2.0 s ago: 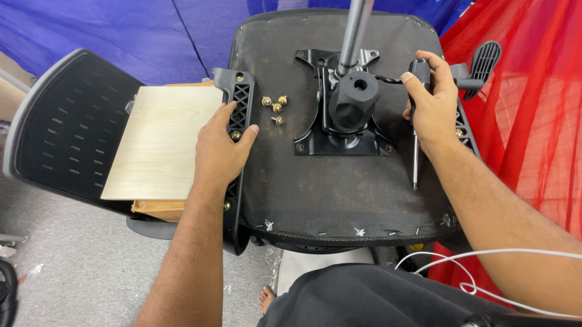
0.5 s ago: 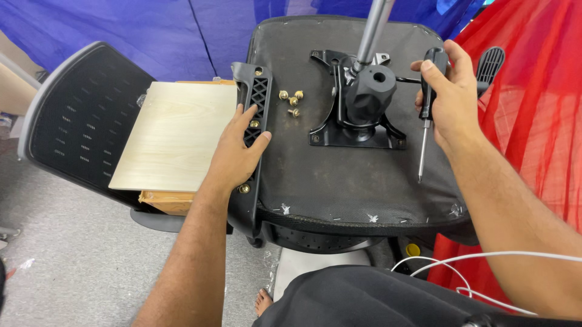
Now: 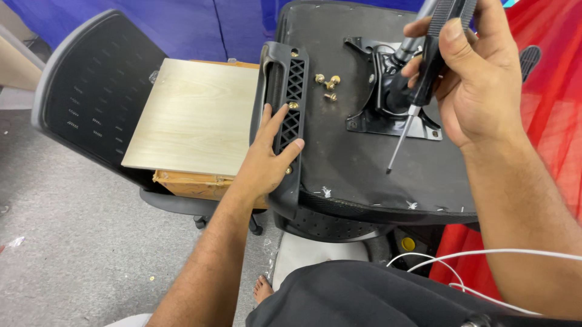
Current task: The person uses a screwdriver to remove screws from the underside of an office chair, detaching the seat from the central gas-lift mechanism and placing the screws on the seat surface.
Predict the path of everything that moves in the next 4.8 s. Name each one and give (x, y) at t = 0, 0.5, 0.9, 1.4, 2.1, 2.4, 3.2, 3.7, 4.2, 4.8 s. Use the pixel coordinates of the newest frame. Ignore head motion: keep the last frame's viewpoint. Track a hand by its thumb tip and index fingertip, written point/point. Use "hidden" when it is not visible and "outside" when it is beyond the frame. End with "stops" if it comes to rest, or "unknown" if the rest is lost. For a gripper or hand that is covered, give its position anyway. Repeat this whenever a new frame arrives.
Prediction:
black-handled screwdriver: (424, 86) (352, 71) (323, 98) (311, 113) (296, 119) (290, 115) (441, 69) (451, 77) (453, 32) (425, 79)
chair gas-lift mechanism with mounting plate: (395, 80) (395, 80) (395, 80) (395, 80) (395, 80) (395, 80) (382, 65) (388, 82) (371, 44) (220, 69)
left hand: (300, 144)/(284, 106) (292, 159)/(271, 119) (320, 191)/(273, 119) (315, 192)/(271, 122) stops
right hand: (456, 27)/(453, 1) (379, 38)/(403, 9) (340, 75)/(365, 43) (316, 88)/(355, 48) (292, 101)/(324, 62) (294, 101)/(318, 54) (400, 71)/(436, 33) (406, 88)/(444, 48) (403, 33)/(425, 17) (409, 28)/(402, 34)

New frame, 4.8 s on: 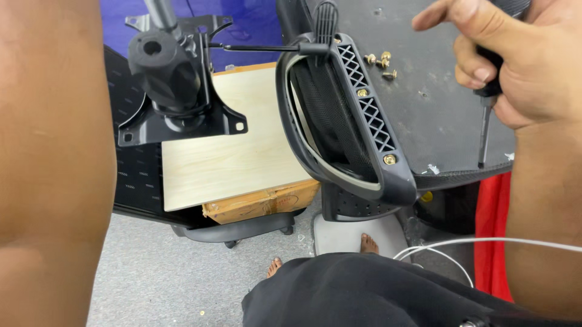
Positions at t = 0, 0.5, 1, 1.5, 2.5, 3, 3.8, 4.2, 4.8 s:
black-handled screwdriver: (490, 77) (466, 94) (475, 94) (469, 90) (458, 108) (469, 107) (507, 99) (486, 61) (473, 77)
chair gas-lift mechanism with mounting plate: (177, 68) (178, 113) (169, 122) (159, 127) (140, 128) (143, 125) (152, 137) stops
left hand: outside outside outside/(99, 9) (88, 12)/(90, 12) (65, 22)/(72, 31) (68, 23)/(52, 11) (202, 82)/(198, 94) (382, 90)/(375, 74) (389, 89)/(379, 75)
right hand: (465, 11)/(453, 19) (434, 40)/(434, 11) (454, 33)/(453, 13) (450, 21)/(446, 10) (445, 39)/(438, 29) (489, 40)/(462, 56) (518, 48)/(491, 56) (475, 74)/(489, 39) (462, 90)/(466, 54)

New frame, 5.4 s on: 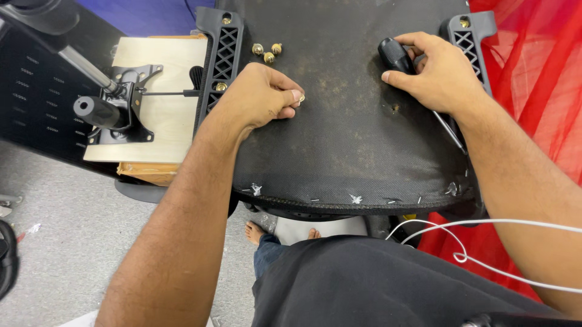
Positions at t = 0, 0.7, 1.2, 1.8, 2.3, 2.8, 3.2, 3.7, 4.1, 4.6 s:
left hand: (300, 94)/(302, 93) (308, 98)/(304, 96) (307, 103)/(297, 101) (309, 99)/(311, 97) (302, 100)/(307, 94) (302, 103)/(309, 95) (307, 102)/(313, 94) (309, 110)/(296, 106) (310, 108)/(299, 107) (312, 108)/(302, 106)
right hand: (387, 79)/(400, 41) (387, 83)/(399, 46) (386, 85)/(397, 49) (385, 84)/(395, 49) (384, 85)/(394, 48) (384, 85)/(394, 49) (384, 86)/(396, 48) (386, 87)/(397, 49) (385, 86)/(397, 51) (385, 86)/(395, 53)

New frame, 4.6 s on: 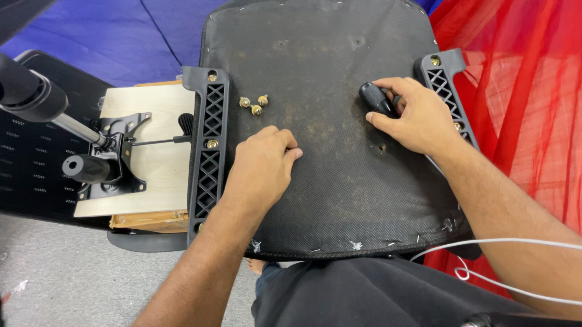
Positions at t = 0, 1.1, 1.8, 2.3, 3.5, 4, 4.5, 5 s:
left hand: (301, 149)/(292, 148) (291, 153)/(293, 150) (293, 149)/(298, 144) (291, 154)/(303, 141) (294, 153)/(297, 142) (295, 155)/(291, 143) (292, 153)/(291, 143) (292, 154)/(296, 146)

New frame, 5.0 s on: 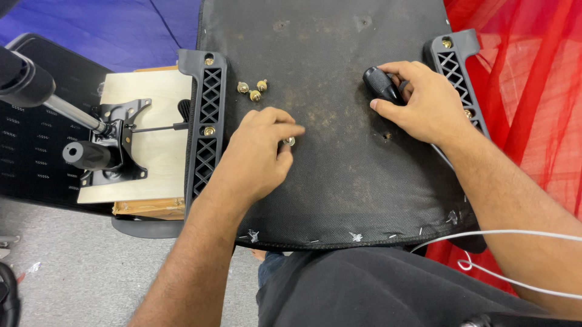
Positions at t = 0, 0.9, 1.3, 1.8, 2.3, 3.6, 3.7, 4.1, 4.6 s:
black-handled screwdriver: (389, 94) (388, 92) (389, 93) (389, 94) (390, 95) (390, 96) (391, 96) (396, 95) (401, 123)
right hand: (374, 107)/(380, 70) (375, 108)/(380, 72) (374, 107)/(380, 72) (375, 108)/(380, 72) (375, 107)/(381, 72) (377, 109)/(382, 75) (377, 110)/(382, 75) (380, 107)/(389, 74) (383, 131)/(400, 97)

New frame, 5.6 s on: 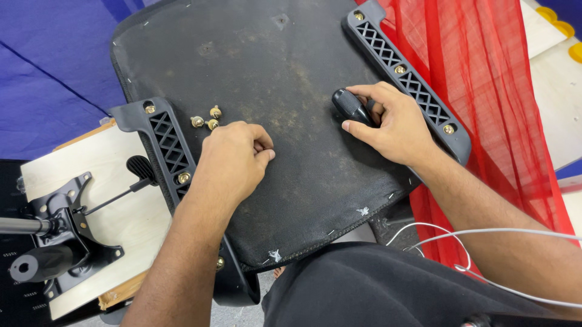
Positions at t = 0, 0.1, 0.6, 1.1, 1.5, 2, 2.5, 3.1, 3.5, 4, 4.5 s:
black-handled screwdriver: (359, 114) (357, 114) (384, 85) (382, 88) (379, 84) (384, 77) (385, 77) (388, 73) (392, 66) (394, 70) (394, 71)
brass screw: (267, 152) (267, 152) (270, 160) (275, 165) (274, 165) (270, 159) stops
brass screw: (213, 124) (213, 124) (213, 124) (213, 124) (213, 124) (212, 129) (211, 133) (271, 123) (310, 117) (357, 110) hidden
left hand: (268, 154)/(267, 149) (266, 156)/(271, 151) (290, 161)/(273, 157) (280, 171)/(279, 160) (273, 169)/(271, 163) (228, 119)/(217, 103) (225, 133)/(211, 125) (234, 119)/(228, 112) (332, 98)/(329, 92) (357, 102)/(358, 102) (359, 107)/(360, 106)
right hand: (346, 129)/(347, 92) (346, 128)/(348, 92) (366, 65)/(355, 59) (360, 69)/(360, 42) (361, 61)/(360, 38) (369, 50)/(368, 27) (371, 48)/(370, 26) (375, 46)/(375, 24) (382, 34)/(380, 16) (381, 37)/(382, 33) (380, 38)/(379, 28)

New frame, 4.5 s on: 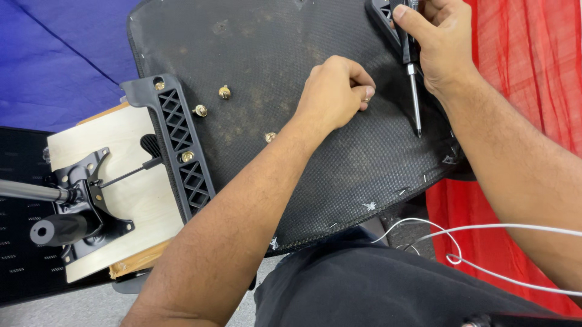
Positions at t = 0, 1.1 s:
left hand: (368, 89)/(369, 89) (365, 101)/(361, 97)

